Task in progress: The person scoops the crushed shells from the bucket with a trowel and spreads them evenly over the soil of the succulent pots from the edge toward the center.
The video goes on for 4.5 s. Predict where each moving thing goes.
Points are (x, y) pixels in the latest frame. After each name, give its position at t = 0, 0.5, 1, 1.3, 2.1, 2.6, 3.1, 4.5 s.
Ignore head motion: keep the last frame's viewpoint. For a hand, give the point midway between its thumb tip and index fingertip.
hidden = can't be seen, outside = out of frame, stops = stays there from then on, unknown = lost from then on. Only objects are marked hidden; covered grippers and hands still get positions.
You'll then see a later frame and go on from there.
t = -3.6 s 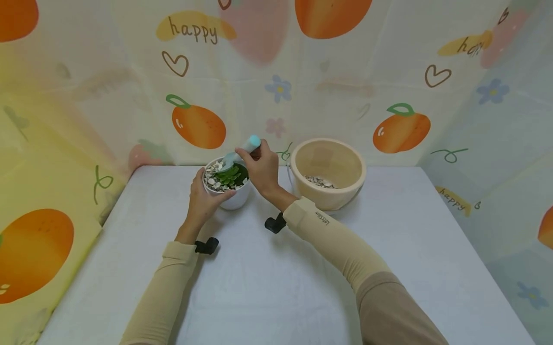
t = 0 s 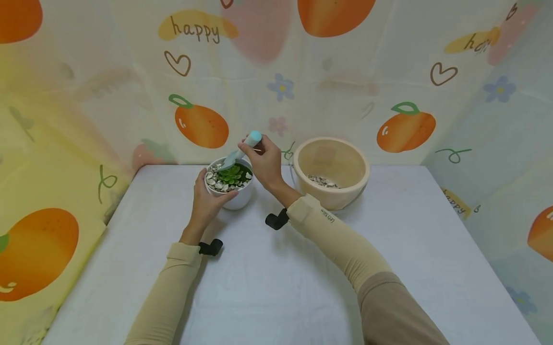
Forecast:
light blue trowel: (241, 151) (238, 151) (244, 150) (247, 149) (284, 139) (308, 131) (332, 128) (340, 155)
right hand: (237, 142) (235, 142) (243, 135) (247, 133) (291, 119) (319, 112) (340, 107) (329, 137)

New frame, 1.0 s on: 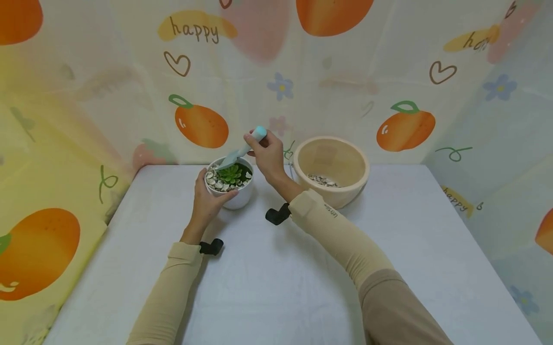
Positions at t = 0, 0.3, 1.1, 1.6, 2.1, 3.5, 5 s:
light blue trowel: (244, 149) (246, 148) (283, 139) (307, 131) (331, 127) (339, 154) (332, 162)
right hand: (242, 135) (247, 133) (290, 119) (318, 111) (339, 106) (329, 137) (327, 156)

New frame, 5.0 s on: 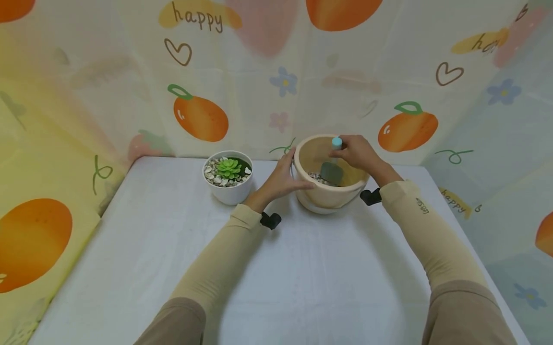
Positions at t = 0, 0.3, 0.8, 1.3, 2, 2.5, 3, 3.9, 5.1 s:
right hand: (329, 155) (327, 154) (326, 152) (317, 152) (318, 156) (319, 154) (320, 154) (329, 147) (351, 137)

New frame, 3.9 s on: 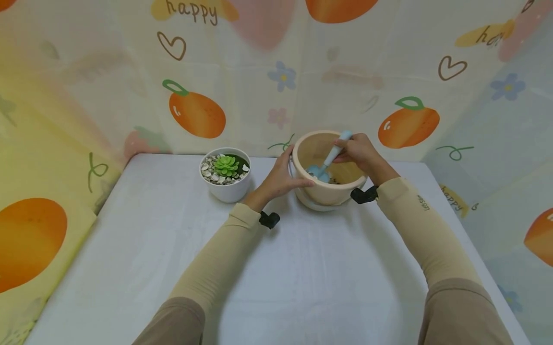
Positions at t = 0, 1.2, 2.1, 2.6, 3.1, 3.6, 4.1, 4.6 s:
light blue trowel: (329, 159) (338, 152) (347, 148) (347, 149) (347, 147) (345, 146) (341, 144) (335, 143)
right hand: (328, 144) (351, 133) (365, 128) (364, 130) (366, 129) (363, 129) (361, 127) (355, 126)

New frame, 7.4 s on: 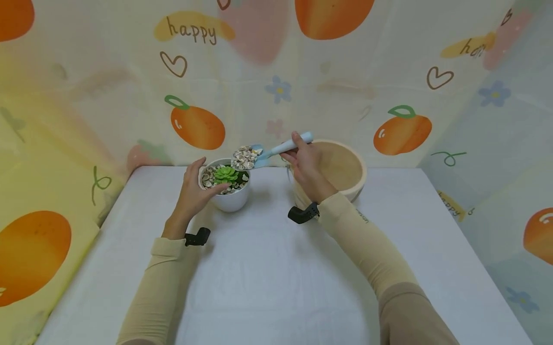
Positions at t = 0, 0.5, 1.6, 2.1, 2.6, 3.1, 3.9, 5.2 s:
light blue trowel: (272, 151) (262, 152) (254, 157) (250, 158) stops
right hand: (289, 135) (278, 135) (265, 141) (260, 144) (255, 146) stops

